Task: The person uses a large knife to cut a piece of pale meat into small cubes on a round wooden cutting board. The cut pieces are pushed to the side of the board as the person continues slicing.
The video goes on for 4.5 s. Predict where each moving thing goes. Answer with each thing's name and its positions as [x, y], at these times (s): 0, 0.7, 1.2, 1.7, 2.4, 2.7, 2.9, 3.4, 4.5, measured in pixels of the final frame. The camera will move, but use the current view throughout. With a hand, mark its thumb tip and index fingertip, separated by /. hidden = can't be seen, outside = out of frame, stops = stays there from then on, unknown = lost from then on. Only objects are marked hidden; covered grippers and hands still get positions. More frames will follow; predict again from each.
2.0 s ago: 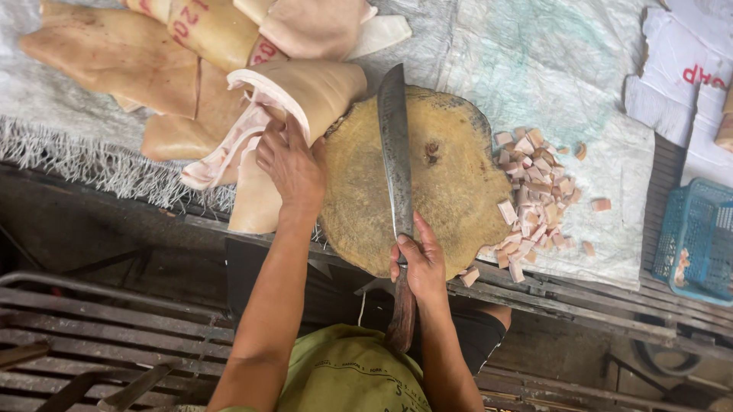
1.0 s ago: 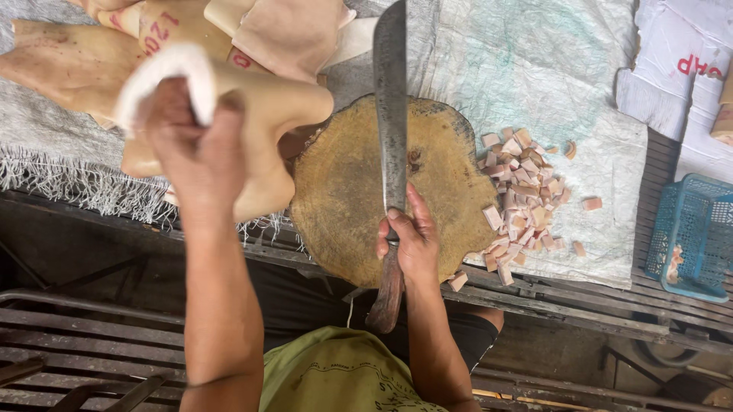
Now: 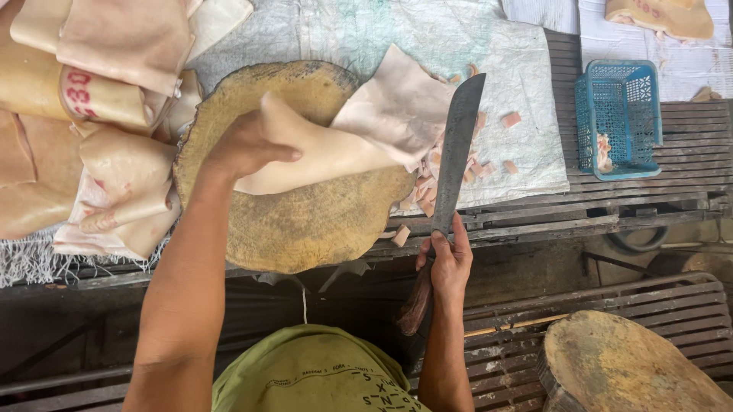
large knife with wooden handle: [450, 192] [388, 206] [348, 219] [343, 222] [345, 227] [341, 213] [330, 218] [337, 220] [365, 192]
large sheet of pale pork skin: [349, 137] [338, 172] [346, 168] [331, 179] [339, 170] [364, 157] stops
left hand: [303, 159]/[285, 120] [258, 238]/[242, 201] [300, 241]/[269, 218] [269, 243]/[246, 226] [286, 238]/[248, 216] [275, 261]/[266, 235] [273, 264]/[264, 243] [265, 270]/[258, 246] [297, 190]/[295, 184]
right hand: [437, 232]/[447, 208] [405, 282]/[417, 251] [383, 296]/[386, 268] [379, 302]/[383, 270] [388, 308]/[389, 278] [377, 296]/[381, 264] [370, 296]/[371, 266] [376, 300]/[376, 270] [383, 272]/[392, 241]

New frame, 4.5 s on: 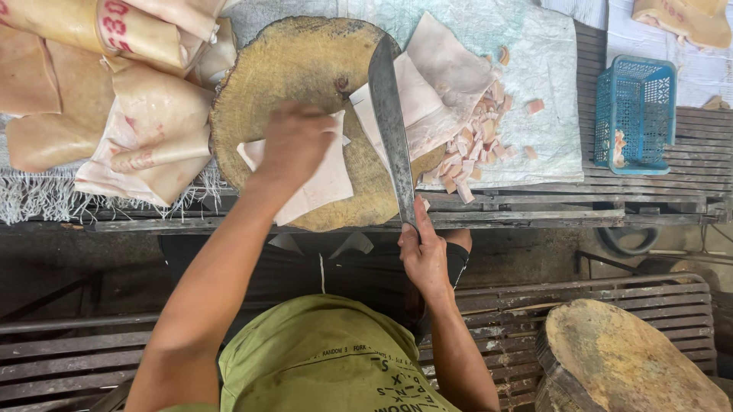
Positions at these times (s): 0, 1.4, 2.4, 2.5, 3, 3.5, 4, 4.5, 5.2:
large knife with wooden handle: [396, 149] [479, 170] [398, 133] [560, 135] [358, 151] [356, 156] [374, 152] [336, 164] [343, 166]
cut piece of pale pork skin: [307, 181] [307, 181] [307, 171] [308, 167] [315, 167] [315, 155] [318, 157] [313, 172] [310, 179]
left hand: [332, 138]/[331, 132] [402, 113]/[406, 91] [288, 212]/[286, 178] [287, 214]/[290, 179] [307, 222]/[310, 185] [338, 208]/[333, 182] [328, 202]/[316, 165] [324, 210]/[303, 157] [294, 199]/[300, 171]
right hand: [406, 230]/[418, 200] [456, 239]/[482, 210] [414, 247]/[433, 217] [454, 256]/[501, 242] [383, 241]/[390, 206] [390, 254]/[395, 220] [400, 244]/[409, 212] [379, 253]/[379, 220] [380, 256]/[381, 219]

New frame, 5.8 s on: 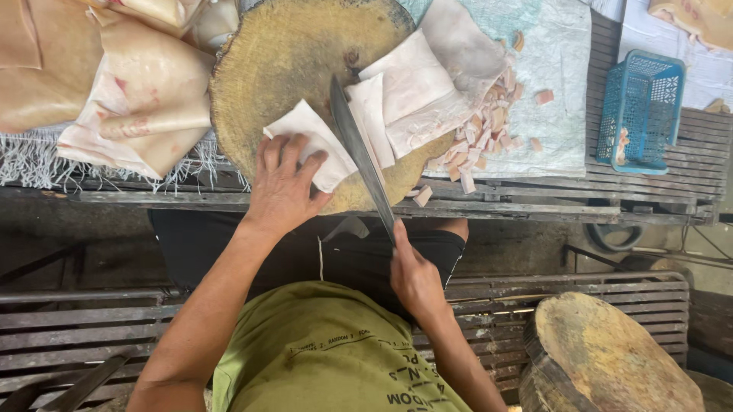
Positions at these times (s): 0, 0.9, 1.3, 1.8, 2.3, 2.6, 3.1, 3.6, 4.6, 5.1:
large knife with wooden handle: [363, 160] [493, 99] [337, 151] [409, 131] [447, 153] [451, 158] [459, 131] [455, 79] [431, 109] [444, 133]
large sheet of pale pork skin: [431, 78] [431, 78] [431, 78] [431, 78] [431, 78] [431, 78] [437, 63] [385, 1] outside outside
cut piece of pale pork skin: [312, 143] [340, 172] stops
strip of pale pork skin: [371, 119] [371, 119] [371, 119] [371, 119] [413, 133] [390, 88] [337, 40] [337, 40] [342, 50] [348, 46]
strip of pale pork skin: [357, 128] [357, 128] [357, 128] [357, 128] [399, 147] [392, 122] [381, 86] stops
strip of pale pork skin: hidden hidden [348, 142] [349, 141] [377, 146] [373, 124] [365, 79] stops
left hand: [330, 195]/[323, 155] [300, 191]/[280, 155] [320, 176]/[277, 114] [338, 159]/[351, 107] [345, 157]/[394, 120] [358, 116]/[369, 82] [423, 74]/[407, 57] outside [335, 80]/[338, 26] [376, 166]/[387, 108]
right hand: [395, 252]/[400, 218] [451, 235]/[486, 214] [381, 240]/[384, 203] [410, 214]/[427, 175] [432, 215]/[455, 187] [436, 213]/[459, 187] [437, 186]/[462, 160] [431, 158]/[459, 125] [416, 175]/[439, 142] [431, 195]/[453, 164]

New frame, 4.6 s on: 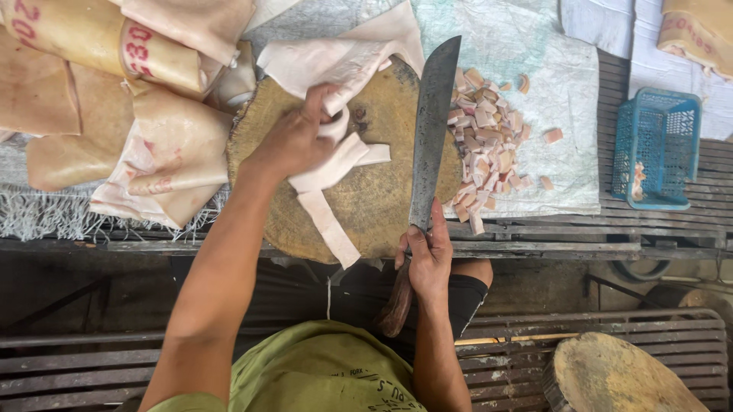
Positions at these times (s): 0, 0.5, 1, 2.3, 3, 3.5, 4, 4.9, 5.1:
large knife with wooden handle: [426, 166] [441, 188] [439, 196] [483, 191] [449, 185] [437, 194] [445, 190] [485, 194] [422, 205]
cut piece of pale pork skin: [329, 227] [329, 227] [340, 241] [397, 208] [409, 210] [414, 207] [420, 203] [419, 203] [412, 206]
left hand: [330, 143]/[333, 94] [371, 227]/[381, 171] [326, 256]/[344, 212] [372, 227]/[375, 210] [387, 227]/[390, 211] [396, 225]/[398, 212] [408, 218]/[403, 209] [405, 220]/[406, 208] [398, 210]/[396, 195]
right hand: [413, 231]/[435, 197] [429, 250]/[450, 218] [428, 253]/[447, 221] [468, 294]/[493, 271] [442, 290]/[460, 261] [439, 296]/[450, 266] [442, 295]/[461, 266] [456, 308]/[484, 285] [434, 299]/[448, 272]

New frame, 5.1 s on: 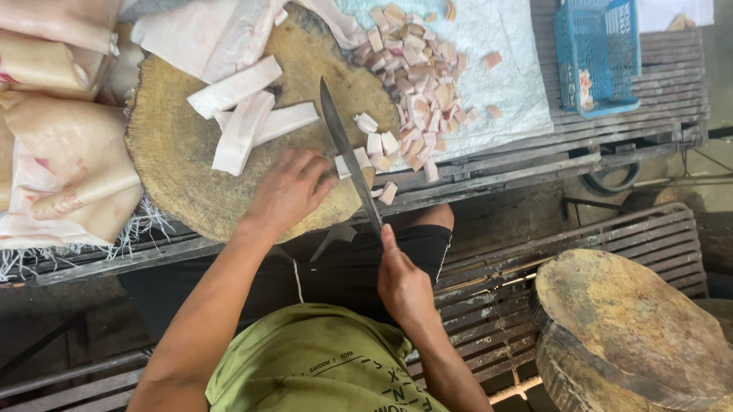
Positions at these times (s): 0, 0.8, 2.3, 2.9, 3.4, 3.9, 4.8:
large knife with wooden handle: [352, 162] [388, 143] [394, 133] [411, 127] [416, 125] [425, 131] [364, 138]
strip of pale pork skin: [284, 120] [284, 120] [346, 164] [323, 172] [319, 170] stops
left hand: [328, 173]/[323, 158] [321, 180]/[362, 142] [340, 183]/[343, 156] [290, 204]/[298, 176] [295, 199]/[303, 177] [296, 197]/[307, 176] [303, 194]/[309, 174]
right hand: [387, 255]/[392, 224] [408, 233]/[416, 201] [413, 234]/[424, 202] [425, 248]/[440, 220] [424, 250]/[442, 222] [419, 253]/[442, 228] [399, 259]/[411, 227]

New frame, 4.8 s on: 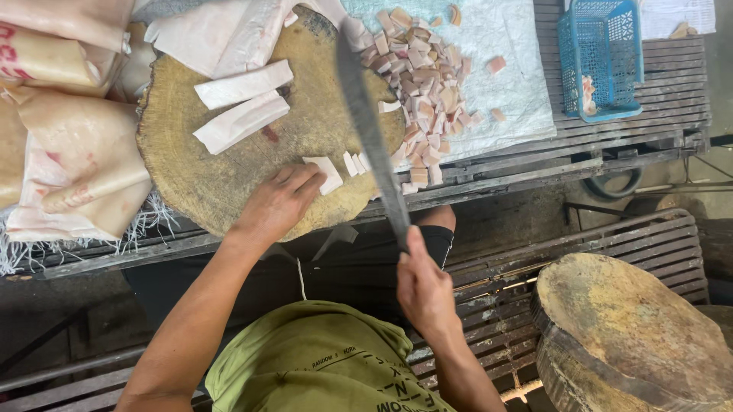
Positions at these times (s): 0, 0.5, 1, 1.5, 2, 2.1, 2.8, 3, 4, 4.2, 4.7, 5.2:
large knife with wooden handle: [373, 143] [342, 179] [379, 159] [388, 150] [384, 149] [385, 141] [429, 141] [352, 162] [339, 168] [392, 137] [393, 146] [357, 169]
strip of pale pork skin: [240, 121] [240, 121] [240, 121] [264, 123] [337, 178] [337, 180] [336, 181] [333, 182] [329, 181] [331, 178] [325, 181] [322, 175]
left hand: [312, 196]/[319, 178] [310, 198]/[320, 180] [297, 176]/[310, 150] [252, 157]/[234, 121] [314, 203]/[318, 169] [314, 204]/[315, 165] [310, 212]/[310, 190] [311, 215]/[310, 198] [322, 205]/[319, 187] [322, 202]/[318, 185] [320, 203]/[311, 184] [276, 164]/[285, 141]
right hand: [405, 262]/[417, 231] [385, 264]/[389, 227] [404, 252]/[412, 218] [421, 229]/[428, 202] [402, 240]/[416, 208] [407, 244]/[421, 211] [424, 258]/[445, 232] [388, 261]/[392, 228] [384, 260]/[385, 227] [410, 266]/[427, 239] [412, 270]/[427, 245] [391, 265]/[398, 229]

